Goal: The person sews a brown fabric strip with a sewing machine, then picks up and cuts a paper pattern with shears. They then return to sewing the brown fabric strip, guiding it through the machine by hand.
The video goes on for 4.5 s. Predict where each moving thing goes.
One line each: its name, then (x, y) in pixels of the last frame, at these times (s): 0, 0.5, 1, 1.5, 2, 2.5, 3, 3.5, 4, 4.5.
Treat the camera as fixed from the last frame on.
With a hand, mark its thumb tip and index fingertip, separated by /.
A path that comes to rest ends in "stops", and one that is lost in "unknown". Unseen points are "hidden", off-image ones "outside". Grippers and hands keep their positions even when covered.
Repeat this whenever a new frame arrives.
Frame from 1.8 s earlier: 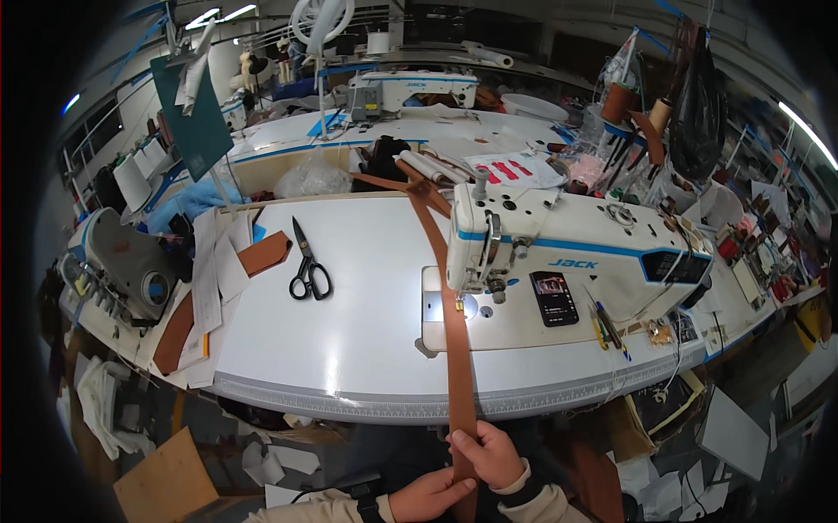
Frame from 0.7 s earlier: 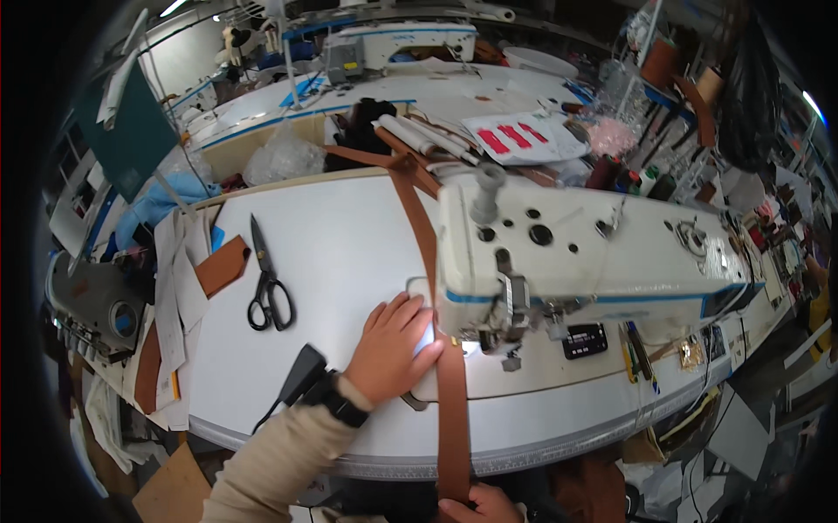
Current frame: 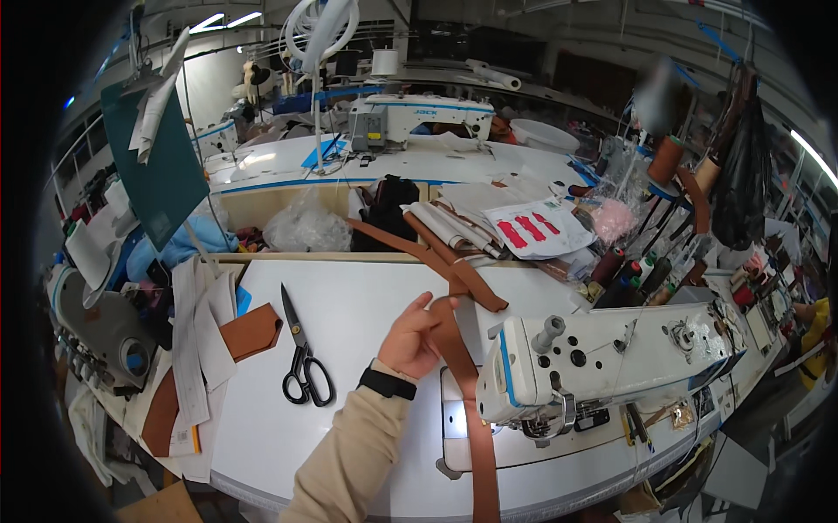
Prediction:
long brown fabric strip: (469, 386) (462, 428) (470, 467) (472, 472) (475, 457) (466, 431) (474, 429) stops
right hand: outside outside outside outside outside outside outside outside outside/(488, 511) outside

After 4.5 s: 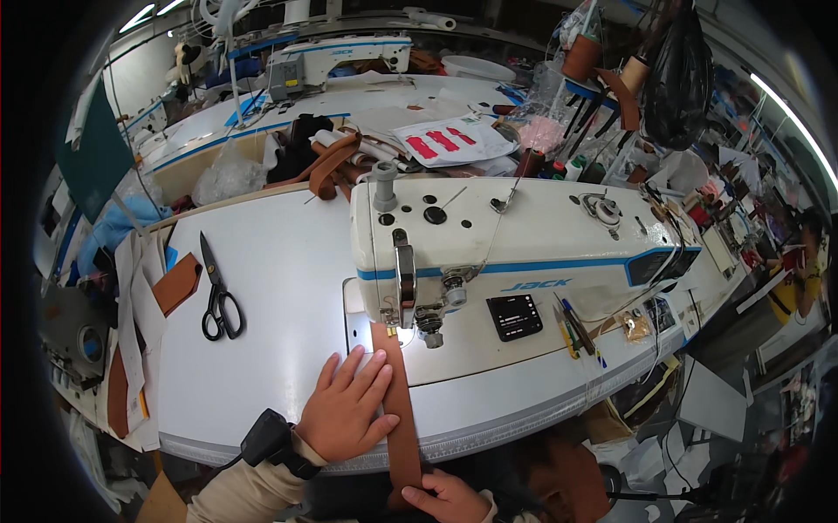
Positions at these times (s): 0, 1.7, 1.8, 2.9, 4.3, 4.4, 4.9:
long brown fabric strip: (386, 345) (387, 348) (387, 348) (386, 340) (367, 268) (366, 266) (365, 259)
left hand: (393, 419)/(383, 369) (414, 442)/(399, 384) (414, 442)/(399, 384) (392, 413)/(393, 377) (388, 399)/(387, 365) (390, 402)/(388, 369) (387, 395)/(387, 373)
right hand: (401, 489)/(395, 491) (408, 495)/(406, 502) (408, 495)/(406, 503) (415, 466)/(409, 439) (410, 446)/(404, 414) (409, 441)/(404, 411) (402, 419)/(400, 388)

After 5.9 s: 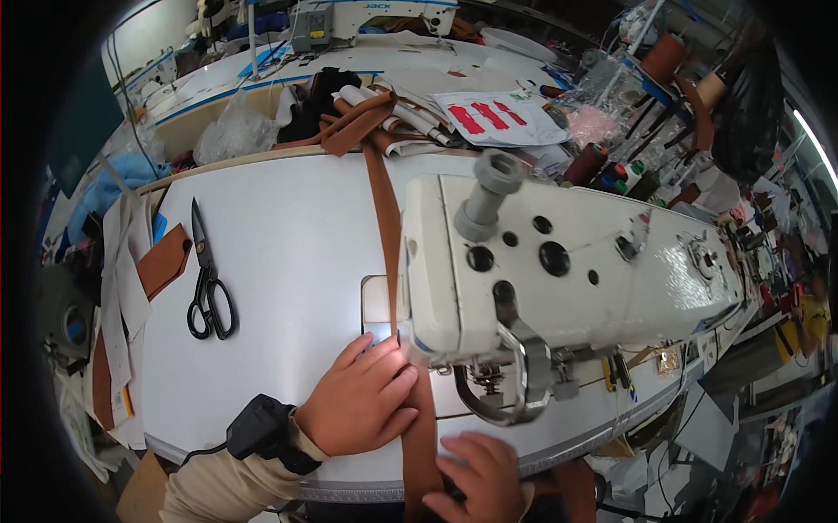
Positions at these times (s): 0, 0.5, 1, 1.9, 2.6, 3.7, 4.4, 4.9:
long brown fabric strip: (390, 238) (390, 248) (410, 363) (406, 359) (410, 356) (386, 219) (390, 226) (393, 227)
left hand: (405, 417)/(409, 377) (411, 451)/(416, 405) (409, 463)/(421, 427) (407, 473)/(421, 451) (404, 436)/(406, 404) (405, 421)/(406, 385) (399, 377)/(391, 361) (393, 357)/(392, 342)
right hand: (427, 477)/(442, 457) (413, 509)/(412, 506) outside (419, 508)/(435, 508) (430, 483)/(436, 468) (431, 471)/(430, 447) (429, 435)/(428, 405) (431, 415)/(429, 395)

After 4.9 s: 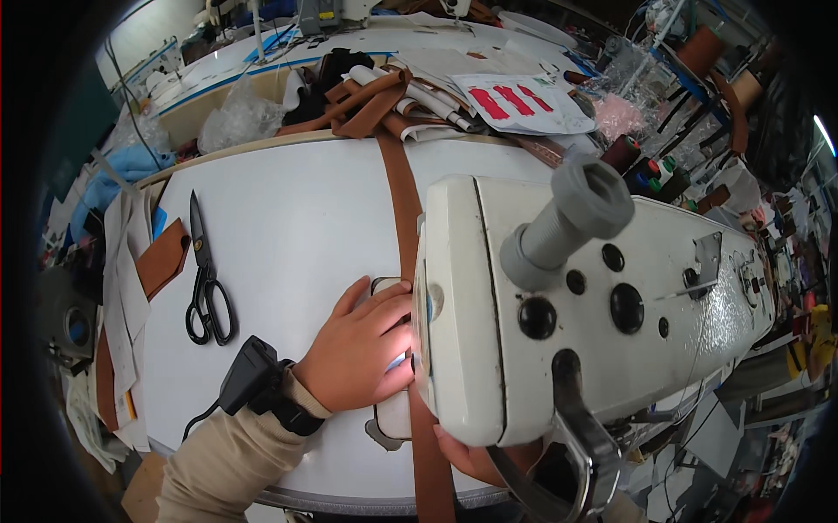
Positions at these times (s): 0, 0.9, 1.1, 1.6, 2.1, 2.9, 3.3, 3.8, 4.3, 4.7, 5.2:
long brown fabric strip: (407, 222) (420, 372) (421, 371) (420, 369) (421, 369) (424, 372) (402, 230) (404, 223) (404, 220) stops
left hand: (406, 366)/(405, 350) (414, 471)/(420, 440) (417, 470)/(419, 445) (420, 450)/(417, 437) (422, 463)/(429, 431) (431, 468)/(435, 424) (429, 468)/(437, 429) (424, 460)/(432, 426) (417, 432)/(424, 395) (416, 401)/(407, 382) (418, 414)/(414, 396)
right hand: (444, 429)/(444, 409) (428, 517)/(414, 508) (421, 511)/(418, 508) (428, 511)/(434, 519) (430, 507)/(424, 515) (447, 506)/(460, 486) (440, 500)/(444, 468) (444, 499)/(446, 467) (441, 475)/(442, 441) (445, 451)/(448, 417) (448, 434)/(450, 409)

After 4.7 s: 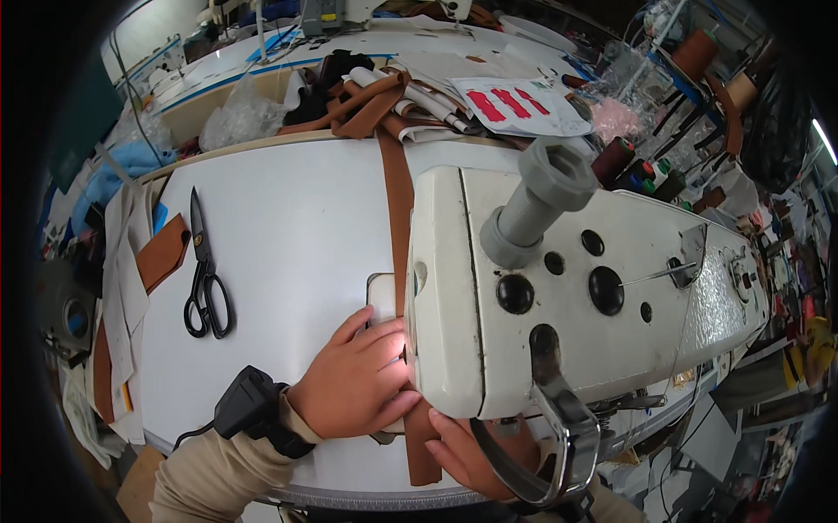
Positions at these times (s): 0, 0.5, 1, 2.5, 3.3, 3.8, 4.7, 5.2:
long brown fabric strip: (399, 209) (399, 214) (417, 372) (417, 381) (394, 207) stops
left hand: (409, 397)/(400, 377) (411, 410)/(408, 392) (412, 456)/(413, 439) (406, 471)/(425, 460) (412, 434)/(415, 380) (417, 459)/(424, 415) (411, 449)/(424, 421) (408, 436)/(418, 405)
right hand: (438, 447)/(441, 413) (441, 430)/(443, 405) (438, 489)/(433, 474) (440, 492)/(439, 474) (441, 475)/(438, 459) (440, 472)/(438, 458) (440, 472)/(438, 460) (452, 457)/(439, 442)

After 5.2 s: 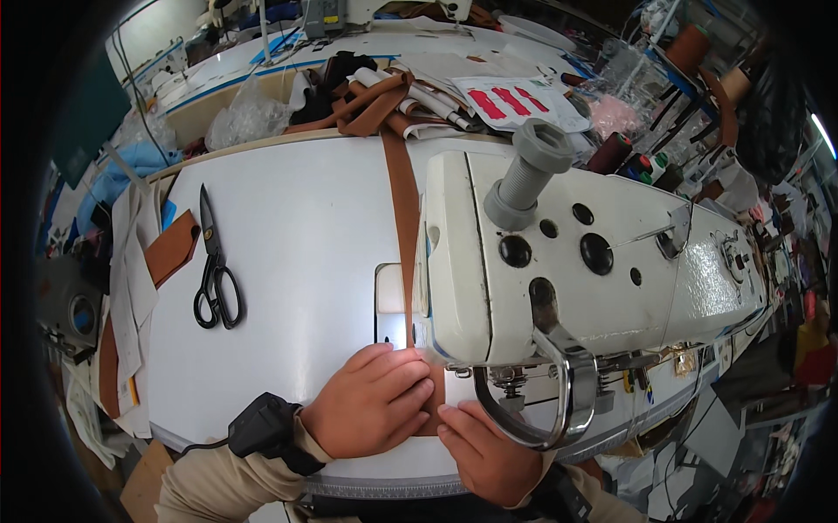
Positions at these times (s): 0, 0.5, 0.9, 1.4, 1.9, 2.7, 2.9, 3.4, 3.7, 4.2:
long brown fabric strip: (405, 203) (406, 201) (406, 202) (406, 204) (404, 201) (403, 194) (401, 190) (399, 157) (399, 167) (401, 184)
left hand: (415, 422)/(424, 392) (418, 387)/(411, 371) (417, 399)/(427, 387) (407, 404)/(427, 388) (405, 409)/(423, 392) (401, 384)/(415, 375) (397, 377)/(410, 370) (396, 357)/(419, 339) (389, 357)/(401, 353) (393, 346)/(407, 348)
right hand: (458, 443)/(445, 428) (452, 414)/(450, 395) (444, 410)/(447, 373) (459, 411)/(453, 381) (481, 377)/(475, 375) (473, 385)/(460, 369) (464, 389)/(459, 364) (463, 379)/(467, 346) (470, 369)/(477, 338) (478, 368)/(486, 342)

